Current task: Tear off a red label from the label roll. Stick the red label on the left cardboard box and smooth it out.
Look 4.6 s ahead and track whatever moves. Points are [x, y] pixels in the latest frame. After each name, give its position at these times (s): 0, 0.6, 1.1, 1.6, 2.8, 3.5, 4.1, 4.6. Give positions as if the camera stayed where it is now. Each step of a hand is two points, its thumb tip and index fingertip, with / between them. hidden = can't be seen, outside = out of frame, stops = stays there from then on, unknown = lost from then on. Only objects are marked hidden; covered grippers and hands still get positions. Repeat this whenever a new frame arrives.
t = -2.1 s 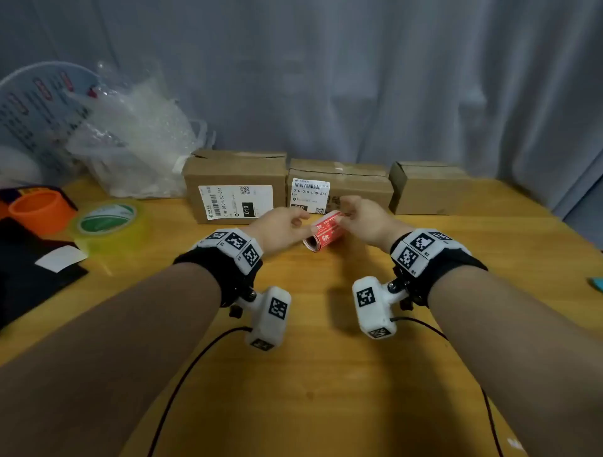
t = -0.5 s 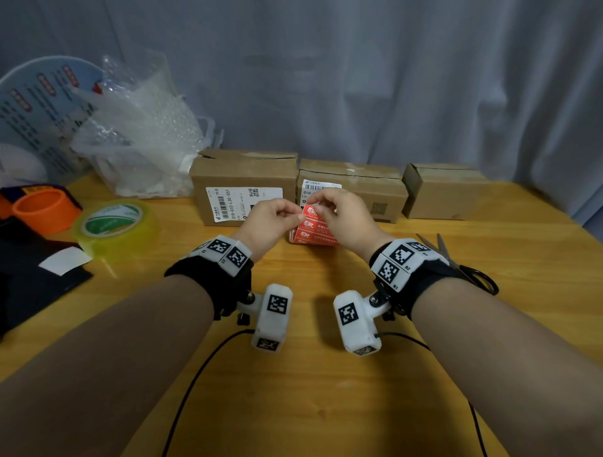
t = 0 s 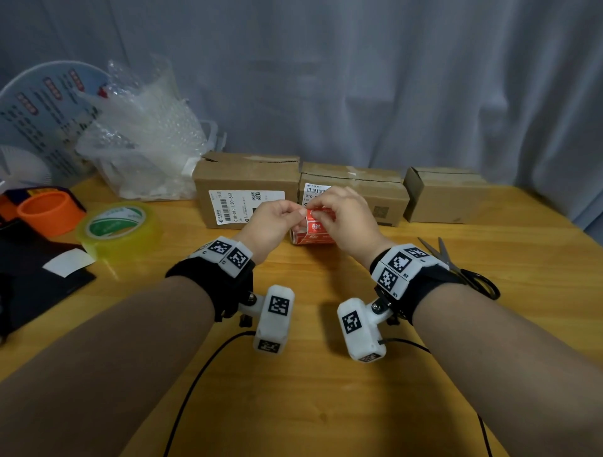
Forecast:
red label roll: [311, 232] [311, 233] [313, 234] [316, 234] [326, 240] [334, 230] [326, 230] [326, 230]
red label: hidden hidden hidden hidden [350, 223] [358, 180] [353, 185] [301, 159]
left hand: [303, 208]/[308, 213] [306, 207]/[312, 215] [312, 207]/[314, 216] [308, 216]/[310, 224] [349, 206]/[327, 196] [334, 219]/[329, 220] [350, 177]/[340, 167] [291, 160]/[285, 156]
right hand: [314, 210]/[307, 203] [314, 212]/[308, 207] [320, 215]/[313, 211] [319, 215]/[315, 214] [354, 191]/[354, 190] [366, 163]/[368, 160] [343, 185]/[350, 170] [311, 161]/[313, 162]

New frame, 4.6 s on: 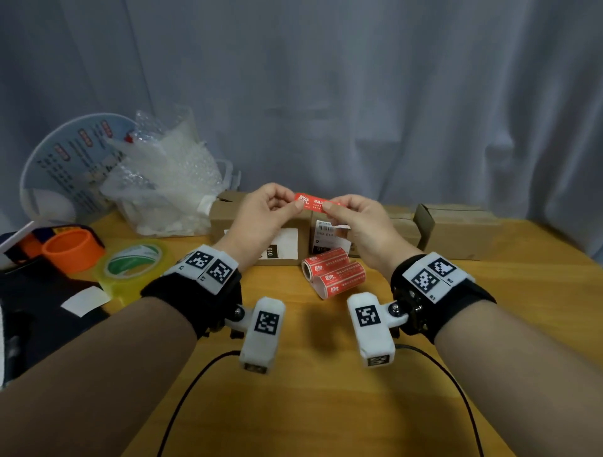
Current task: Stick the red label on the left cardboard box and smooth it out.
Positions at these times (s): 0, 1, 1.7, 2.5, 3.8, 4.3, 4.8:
red label: [314, 203] [268, 194] [265, 202] [266, 202] [268, 205] [269, 201] [270, 198]
left hand: [304, 204]/[298, 200] [258, 200]/[253, 204] [268, 199]/[260, 200] [269, 206]/[266, 198] [265, 212]/[269, 209] [279, 200]/[282, 191] [269, 211]/[275, 206]
right hand: [323, 204]/[325, 205] [269, 190]/[269, 187] [262, 195]/[262, 193] [263, 191]/[266, 195] [264, 195]/[275, 195] [286, 196]/[282, 196] [292, 205]/[289, 192]

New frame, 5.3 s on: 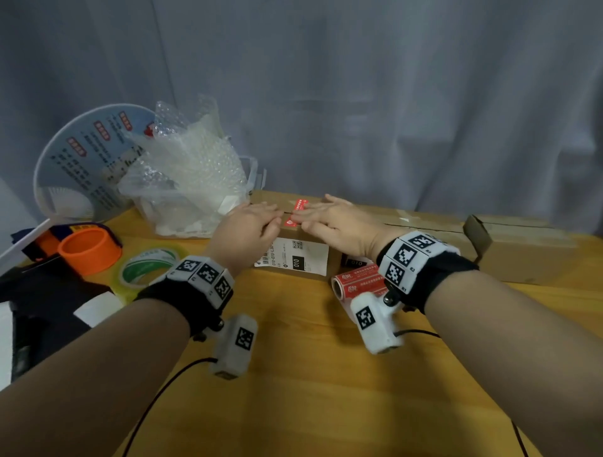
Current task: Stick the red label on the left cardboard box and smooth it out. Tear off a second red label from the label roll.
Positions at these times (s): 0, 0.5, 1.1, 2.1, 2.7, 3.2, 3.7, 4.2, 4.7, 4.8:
red label roll: [358, 283] [358, 283] [358, 283] [358, 283] [363, 281] [374, 274] [370, 275] [370, 276] [366, 281] [366, 280]
left hand: [279, 218]/[283, 208] [279, 217]/[278, 207] [295, 236]/[278, 202] [328, 214]/[326, 188] [374, 303]/[355, 321] [369, 287]/[368, 258] [371, 263]/[367, 260] [368, 263]/[353, 251] stops
right hand: [302, 221]/[289, 217] [300, 221]/[287, 216] [303, 221]/[289, 212] [373, 222]/[365, 198] [394, 296]/[402, 301] [402, 279]/[405, 276] [403, 276]/[414, 253] [400, 271]/[403, 255] [382, 272]/[378, 258] [383, 273]/[378, 258]

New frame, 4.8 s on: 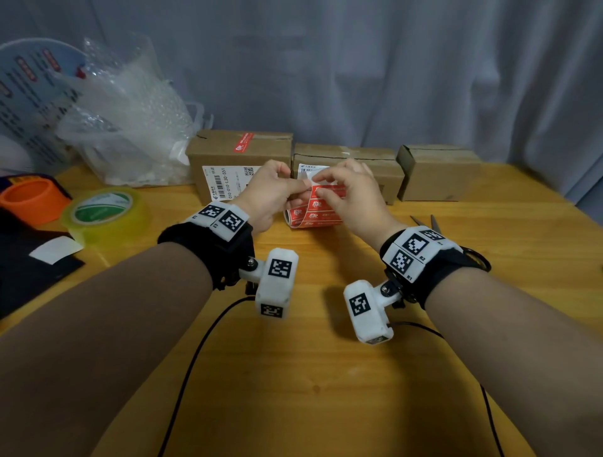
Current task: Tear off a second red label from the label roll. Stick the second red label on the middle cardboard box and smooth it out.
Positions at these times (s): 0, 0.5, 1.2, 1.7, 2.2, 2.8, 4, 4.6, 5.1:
red label: hidden hidden hidden [341, 174] [354, 176] [353, 161] [354, 152] [347, 155] [346, 160]
left hand: [309, 181]/[293, 170] [308, 183]/[297, 174] [305, 187]/[304, 184] [284, 187]/[267, 175] [311, 161]/[302, 162] [348, 150]/[345, 150] [344, 162]/[341, 152] [346, 160]/[343, 158] [348, 164]/[341, 151]
right hand: [318, 187]/[314, 175] [319, 185]/[312, 179] [319, 189]/[316, 189] [364, 164]/[361, 163] [361, 159]/[361, 156] [349, 173]/[357, 132] [349, 141]/[361, 149] [341, 146]/[349, 144] [338, 156]/[349, 155]

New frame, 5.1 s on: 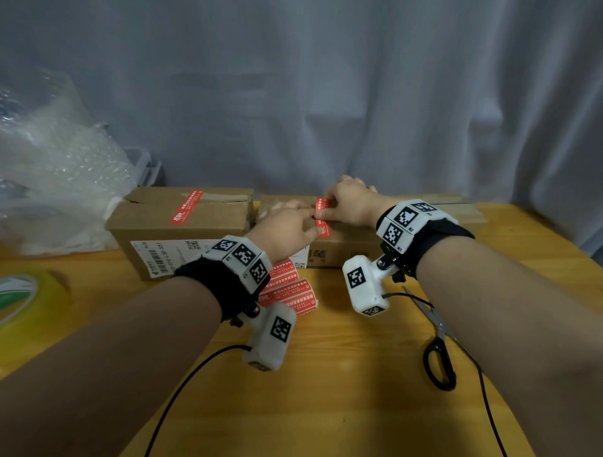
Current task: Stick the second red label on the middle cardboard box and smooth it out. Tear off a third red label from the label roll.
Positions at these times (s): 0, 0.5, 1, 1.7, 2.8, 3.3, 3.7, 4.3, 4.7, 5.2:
red label roll: [287, 287] [287, 287] [287, 287] [287, 287] [287, 287] [287, 287] [287, 287] [279, 288] [284, 276] [282, 274]
left hand: [324, 226]/[316, 205] [318, 227]/[313, 207] [317, 228]/[311, 207] [311, 228]/[306, 209] [311, 229]/[306, 212] [318, 231]/[311, 218] [277, 245]/[275, 243] [264, 305]/[255, 312] [260, 287]/[260, 279] [261, 269]/[262, 269]
right hand: [313, 213]/[327, 208] [313, 212]/[324, 199] [315, 192]/[318, 192] [320, 262]/[314, 213] [324, 264]/[316, 204] [347, 243]/[321, 228] [329, 262]/[333, 264] [296, 284]/[311, 301] [301, 286]/[298, 281] [305, 255]/[324, 250]

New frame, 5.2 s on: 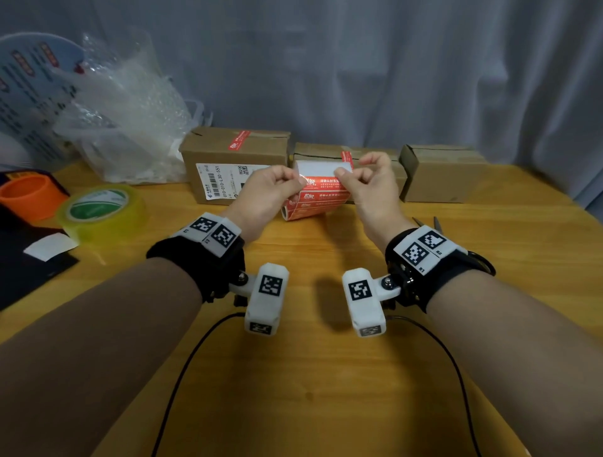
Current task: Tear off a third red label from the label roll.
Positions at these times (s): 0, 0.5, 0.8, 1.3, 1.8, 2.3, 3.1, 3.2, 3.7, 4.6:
red label: hidden hidden hidden hidden hidden hidden [341, 166] [365, 152] [363, 164] [400, 142]
left hand: [305, 176]/[305, 179] [306, 169]/[312, 171] [309, 161]/[312, 171] [310, 166]/[293, 157] [310, 167]/[289, 157] [307, 172]/[296, 163] [287, 177]/[273, 165] [279, 181]/[266, 168] [317, 147]/[315, 151] [377, 134]/[380, 136]
right hand: [339, 168]/[355, 162] [319, 174]/[314, 160] [323, 176]/[319, 163] [318, 171]/[315, 161] [315, 170]/[311, 159] [318, 166]/[309, 161] [359, 159]/[357, 157] [373, 153]/[373, 149] [359, 159]/[365, 141] [409, 148]/[419, 125]

